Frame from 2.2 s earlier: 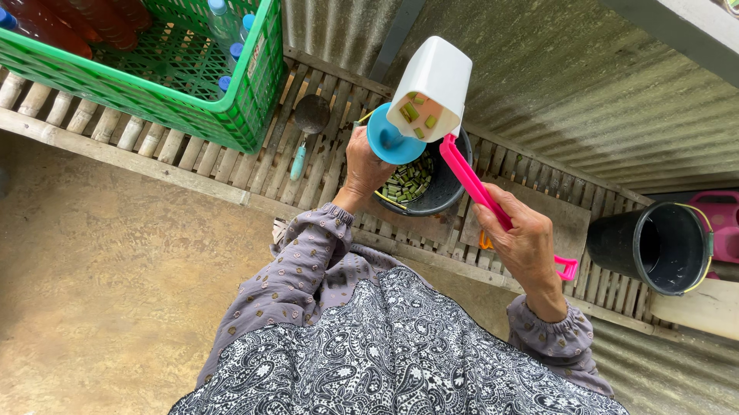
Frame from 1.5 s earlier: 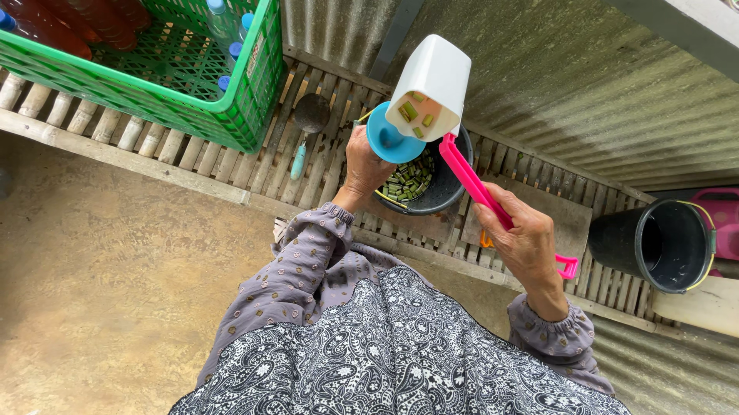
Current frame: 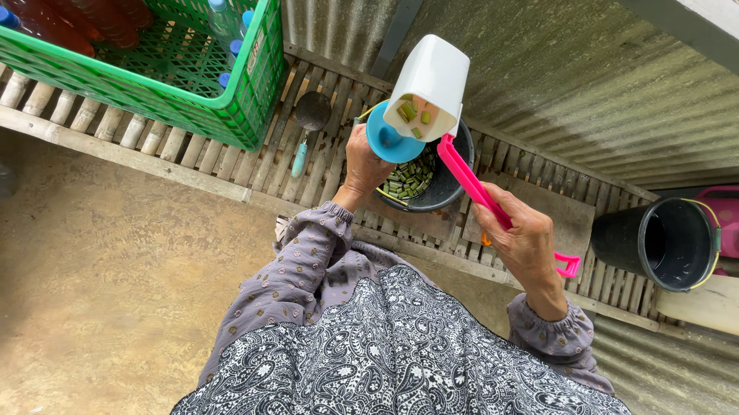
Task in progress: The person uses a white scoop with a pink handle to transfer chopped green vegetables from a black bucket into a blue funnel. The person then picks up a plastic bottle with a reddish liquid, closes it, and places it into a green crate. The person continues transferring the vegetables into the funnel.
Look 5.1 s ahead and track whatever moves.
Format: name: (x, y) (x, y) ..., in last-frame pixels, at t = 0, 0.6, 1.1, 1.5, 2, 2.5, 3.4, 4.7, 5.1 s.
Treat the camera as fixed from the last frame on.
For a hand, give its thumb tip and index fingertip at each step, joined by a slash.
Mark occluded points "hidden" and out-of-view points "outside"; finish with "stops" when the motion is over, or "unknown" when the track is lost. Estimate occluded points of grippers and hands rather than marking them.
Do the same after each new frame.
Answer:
white scoop with pink handle: (430, 93) (433, 94) (438, 137) (417, 163) (416, 170) (490, 112) (442, 92) stops
blue plastic funnel: (395, 133) (396, 131) (383, 144) (380, 148) (383, 142) (401, 137) stops
left hand: (404, 143)/(392, 144) (405, 143)/(393, 145) (400, 155)/(386, 145) (392, 153)/(384, 150) (405, 153)/(391, 142) stops
right hand: (475, 208)/(480, 184) (477, 209)/(481, 184) (463, 191)/(463, 189) (428, 194)/(431, 195) (452, 205)/(449, 207) (531, 214)/(525, 199) (488, 210)/(496, 186) (480, 213)/(489, 187) (478, 215)/(487, 188)

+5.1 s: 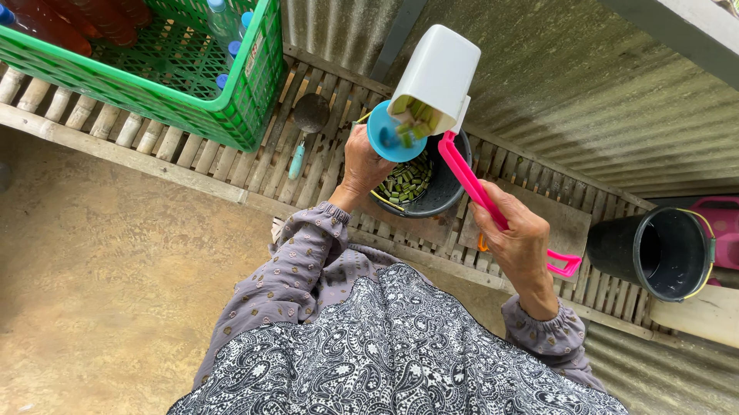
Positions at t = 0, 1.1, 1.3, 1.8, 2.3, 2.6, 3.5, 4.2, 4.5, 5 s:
white scoop with pink handle: (436, 86) (436, 92) (437, 94) (442, 138) (424, 146) (422, 152) (470, 124) (440, 105) stops
blue plastic funnel: (397, 131) (395, 132) (396, 134) (383, 142) (368, 146) (372, 149) (398, 140) (405, 138) stops
left hand: (407, 145)/(396, 143) (406, 148)/(399, 139) (406, 148)/(399, 139) (403, 157)/(386, 134) (392, 165)/(373, 138) (395, 167)/(379, 142) (410, 155)/(399, 140) stops
right hand: (473, 207)/(482, 180) (481, 208)/(485, 184) (483, 209)/(486, 186) (463, 195)/(465, 185) (439, 191)/(440, 187) (431, 186)/(432, 185) (506, 210)/(500, 201) (492, 214)/(501, 189) (488, 212)/(495, 186) (486, 216)/(494, 190)

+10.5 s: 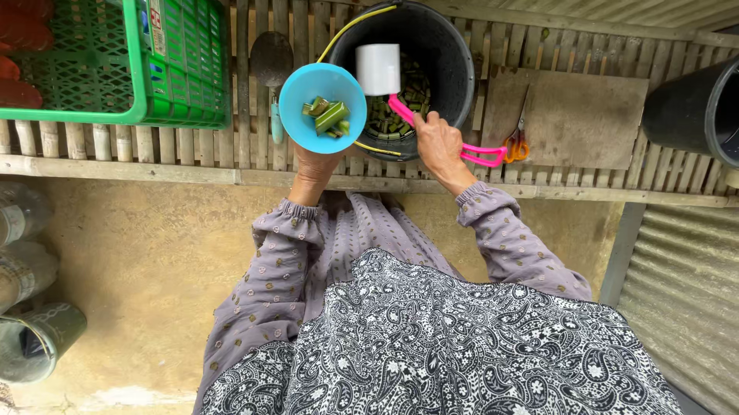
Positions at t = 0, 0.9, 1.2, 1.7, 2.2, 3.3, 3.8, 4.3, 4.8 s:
white scoop with pink handle: (379, 71) (397, 81) (422, 57) (368, 34) (337, 42) (344, 29) (345, 37) (351, 36) (361, 29)
blue plastic funnel: (322, 108) (324, 104) (332, 97) (343, 94) (335, 93) (335, 87) (339, 90) (338, 88) (336, 82)
left hand: (361, 120)/(341, 100) (357, 115)/(334, 93) (359, 111)/(329, 88) (358, 110)/(344, 98) (349, 107)/(339, 101) (353, 104)/(342, 93) (357, 106)/(343, 96) (354, 104)/(343, 95) (350, 99)/(343, 93)
right hand: (420, 125)/(418, 117) (430, 126)/(428, 120) (477, 142)/(472, 129) (462, 171)/(467, 140) (438, 175)/(442, 144) (444, 173)/(451, 142) (443, 176)/(450, 146) (446, 179)/(455, 148) (456, 178)/(465, 151)

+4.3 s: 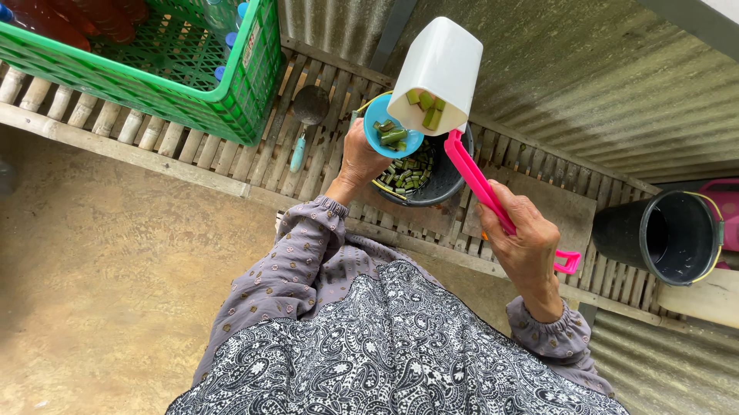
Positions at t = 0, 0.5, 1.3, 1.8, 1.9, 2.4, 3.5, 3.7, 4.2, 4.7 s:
white scoop with pink handle: (436, 84) (447, 80) (441, 84) (437, 85) (437, 85) (437, 85) (425, 150) (424, 149) (421, 149) (464, 135)
blue plastic funnel: (394, 127) (393, 123) (393, 122) (394, 123) (394, 123) (395, 123) (372, 139) (375, 141) (377, 141) (394, 132)
left hand: (403, 143)/(396, 133) (400, 139)/(396, 132) (401, 138)/(398, 132) (402, 139)/(397, 132) (401, 139)/(396, 132) (402, 139)/(397, 133) (396, 160)/(385, 138) (397, 162)/(385, 137) (398, 164)/(387, 136) (409, 148)/(398, 129)
right hand: (480, 206)/(494, 181) (489, 206)/(502, 183) (480, 205)/(492, 182) (475, 206)/(486, 184) (475, 206)/(486, 185) (476, 206)/(488, 184) (439, 178)/(440, 179) (433, 176)/(433, 177) (433, 177)/(436, 180) (494, 206)/(491, 197)

